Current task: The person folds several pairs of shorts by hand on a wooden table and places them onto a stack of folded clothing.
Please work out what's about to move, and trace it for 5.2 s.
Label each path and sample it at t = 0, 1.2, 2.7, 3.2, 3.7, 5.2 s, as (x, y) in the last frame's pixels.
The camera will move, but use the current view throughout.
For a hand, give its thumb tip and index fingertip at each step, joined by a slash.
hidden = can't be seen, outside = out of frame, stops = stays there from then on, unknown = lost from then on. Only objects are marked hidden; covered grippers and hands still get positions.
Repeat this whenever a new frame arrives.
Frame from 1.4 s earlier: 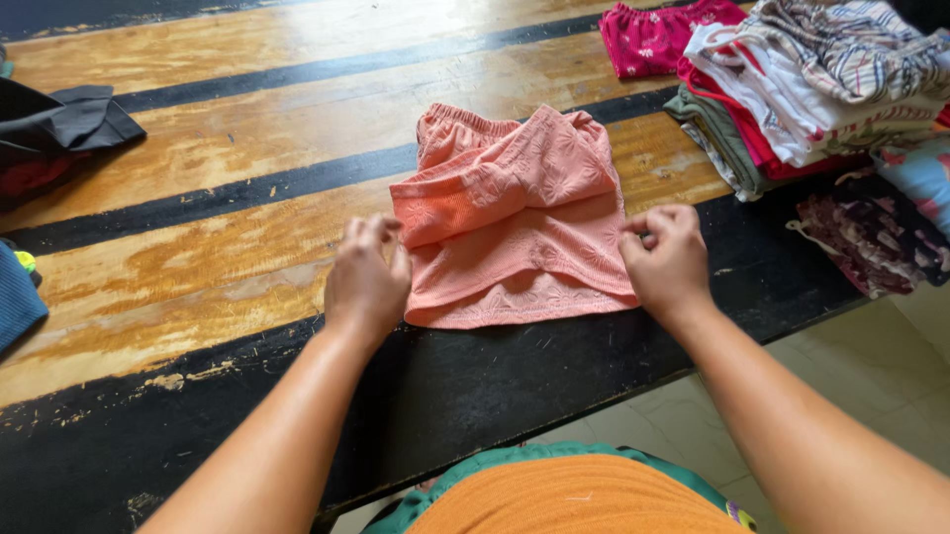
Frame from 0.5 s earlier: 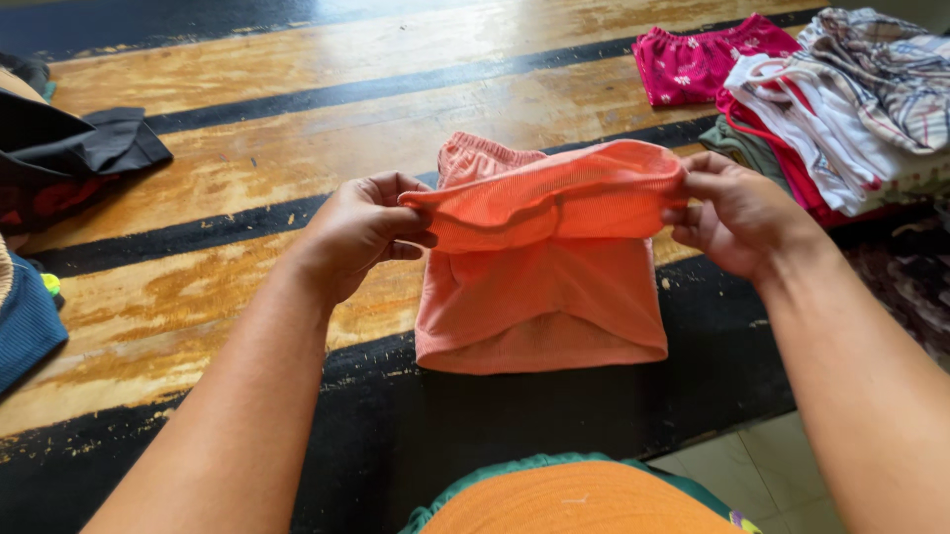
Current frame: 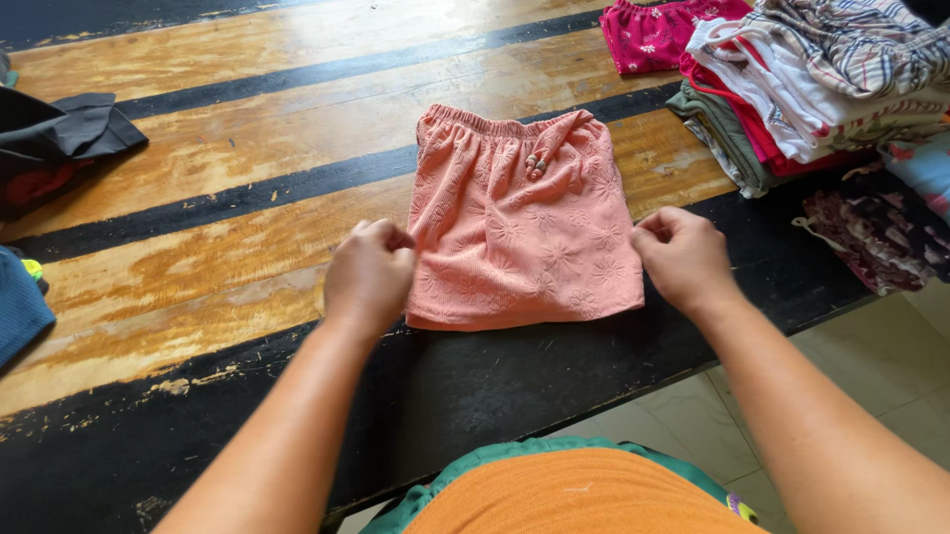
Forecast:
peach pink shorts: (522, 220) (471, 208) (457, 221) (457, 225) (462, 230) (456, 216)
left hand: (404, 248)/(407, 252) (462, 247)/(436, 200) (442, 355)/(422, 306) (403, 337)/(417, 314) (387, 289)/(386, 274) (362, 161)/(330, 137)
right hand: (633, 238)/(640, 238) (522, 245)/(505, 231) (535, 306)/(558, 286) (571, 308)/(553, 281) (580, 274)/(572, 267) (544, 129)/(556, 127)

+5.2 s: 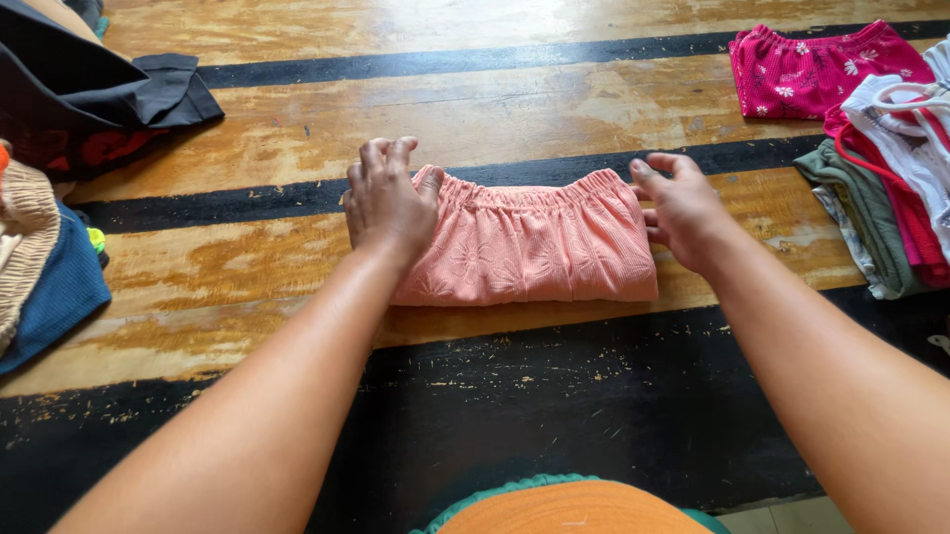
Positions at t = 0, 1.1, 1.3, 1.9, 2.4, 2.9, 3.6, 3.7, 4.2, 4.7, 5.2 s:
peach pink shorts: (522, 242) (521, 248) (518, 253) (527, 253) (530, 270) (572, 239) (710, 117) (747, 83) (830, 39) (767, 87) (726, 88)
magenta floral shorts: (816, 70) (816, 70) (816, 70) (816, 70) (816, 70) (816, 70) (816, 70) (816, 70) (816, 70) (816, 70) (842, 90)
left hand: (437, 174)/(408, 144) (536, 294)/(493, 221) (540, 300)/(480, 206) (437, 248)/(374, 204) (436, 301)/(402, 296) (475, 229)/(488, 231) (643, 117)/(641, 96) (683, 83)/(679, 67) (781, 28)/(776, 13) (720, 109)/(668, 101) (657, 120)/(621, 124)
right hand: (632, 163)/(643, 161) (566, 234)/(588, 186) (546, 262)/(574, 213) (627, 226)/(656, 204) (628, 275)/(638, 293) (692, 224)/(670, 231) (832, 78)/(795, 78) (878, 56)/(839, 51) outside/(925, 19) (845, 105)/(822, 105) (803, 38)/(785, 16)

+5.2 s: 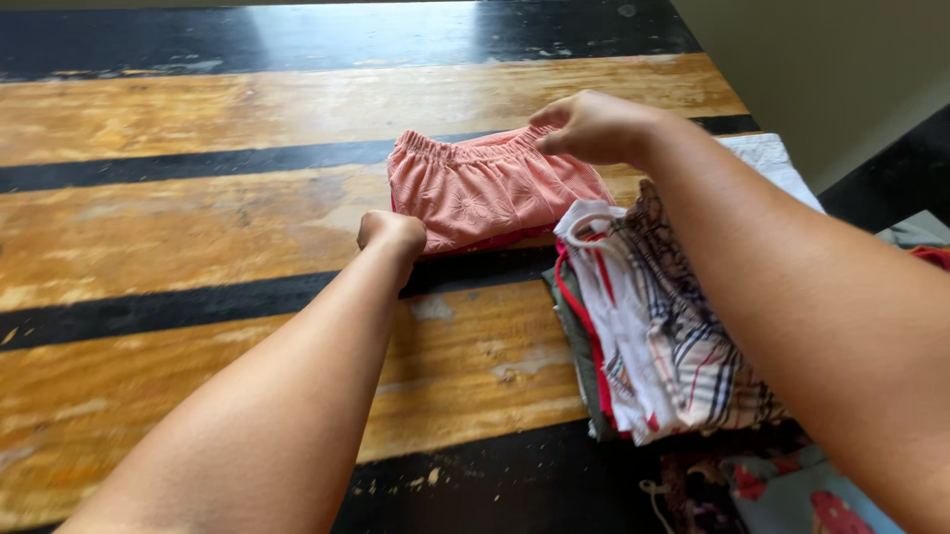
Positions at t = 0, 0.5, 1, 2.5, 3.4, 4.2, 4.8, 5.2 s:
peach pink shorts: (493, 190) (367, 326) (400, 412) (471, 442) (471, 442) (417, 425) (489, 361) (573, 308)
magenta floral shorts: (505, 240) (416, 365) (450, 446) hidden hidden hidden (471, 416) (590, 363)
stack of folded clothes with plaid top: (668, 319) (668, 319) (668, 319) (672, 172) (642, 114) (636, 126) stops
left hand: (422, 223)/(390, 225) (272, 388)/(269, 357) (291, 502)/(286, 477) (679, 247)/(718, 174) (602, 185)/(589, 139) outside outside/(391, 458) (530, 483)/(526, 411)
right hand: (539, 151)/(534, 121) (414, 310)/(443, 260) (467, 414)/(494, 360) (687, 227)/(624, 203) (624, 185)/(669, 208) outside/(409, 496) (491, 438)/(513, 388) (598, 361)/(611, 322)

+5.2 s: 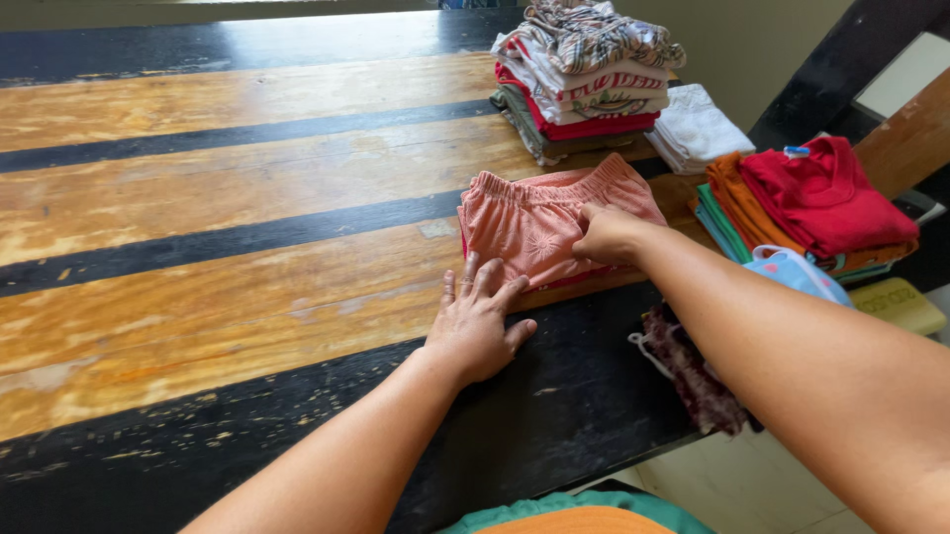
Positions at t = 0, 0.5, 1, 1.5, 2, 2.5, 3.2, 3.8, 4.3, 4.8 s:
peach pink shorts: (552, 223) (586, 205) (570, 230) (583, 222) (586, 226) (575, 214) (593, 215) (616, 212) (623, 216) (629, 215)
magenta floral shorts: (572, 279) (617, 253) hidden hidden hidden hidden (539, 211) (567, 205) (586, 208) (574, 232)
left hand: (532, 326)/(523, 276) (584, 285)/(568, 252) (544, 234)/(501, 207) (603, 222)/(547, 171) (621, 252)/(574, 177) (603, 241)/(565, 167) (641, 292)/(593, 209) (649, 298)/(611, 218) (640, 280)/(598, 212) (494, 307)/(449, 239)
right hand: (577, 252)/(585, 225) (617, 238)/(623, 192) (609, 226)/(609, 241) (605, 160)/(614, 145) (620, 96)/(578, 103) (595, 127)/(579, 140) (615, 229)/(596, 166) (644, 239)/(613, 178) (623, 201)/(618, 148) (458, 275)/(453, 226)

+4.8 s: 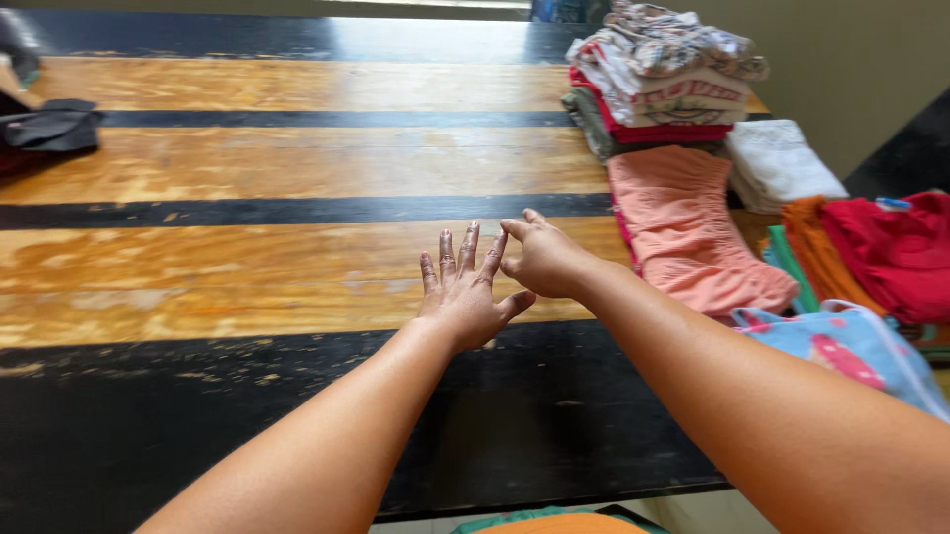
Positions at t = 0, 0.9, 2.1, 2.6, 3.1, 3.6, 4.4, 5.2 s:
orange shorts: hidden outside outside outside (60, 240) (279, 273) (395, 309) (366, 328)
left hand: (535, 298)/(501, 231) (292, 311)/(293, 291) outside outside (71, 227)/(74, 220) (144, 202)/(102, 159) (315, 272)/(313, 256) (285, 238)/(303, 245)
right hand: (505, 265)/(507, 221) (290, 278)/(296, 274) (102, 266)/(110, 268) (97, 251)/(108, 254) (151, 270)/(178, 223) (275, 203)/(242, 206) (381, 198)/(392, 190) (241, 194)/(230, 221)

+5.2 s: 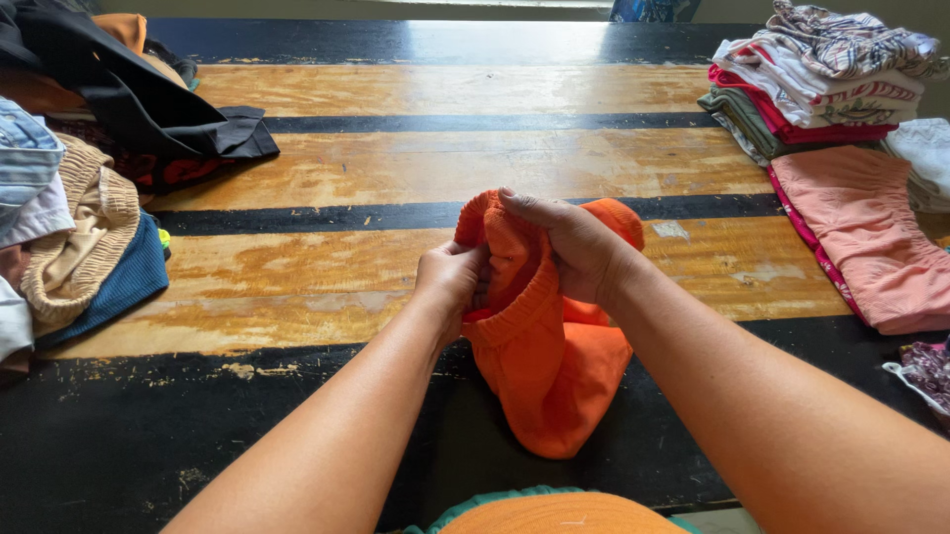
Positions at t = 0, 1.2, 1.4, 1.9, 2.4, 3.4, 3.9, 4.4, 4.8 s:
orange shorts: (546, 326) (491, 294) (492, 276) (501, 263) (484, 267) (494, 226) (452, 236) (477, 218) (485, 209)
left hand: (493, 236)/(499, 243) (475, 207)/(515, 210) (458, 198)/(506, 196) (420, 238)/(421, 236) (423, 225)/(439, 225) (352, 204)/(349, 210) (446, 214)/(420, 225) (389, 186)/(396, 185) (350, 225)/(346, 222)
right hand: (506, 193)/(477, 220) (526, 192)/(510, 203) (543, 184)/(517, 194) (585, 165)/(563, 185) (535, 246)/(531, 269) (603, 186)/(574, 190) (522, 198)/(516, 228) (580, 179)/(558, 187) (616, 159)/(581, 167)

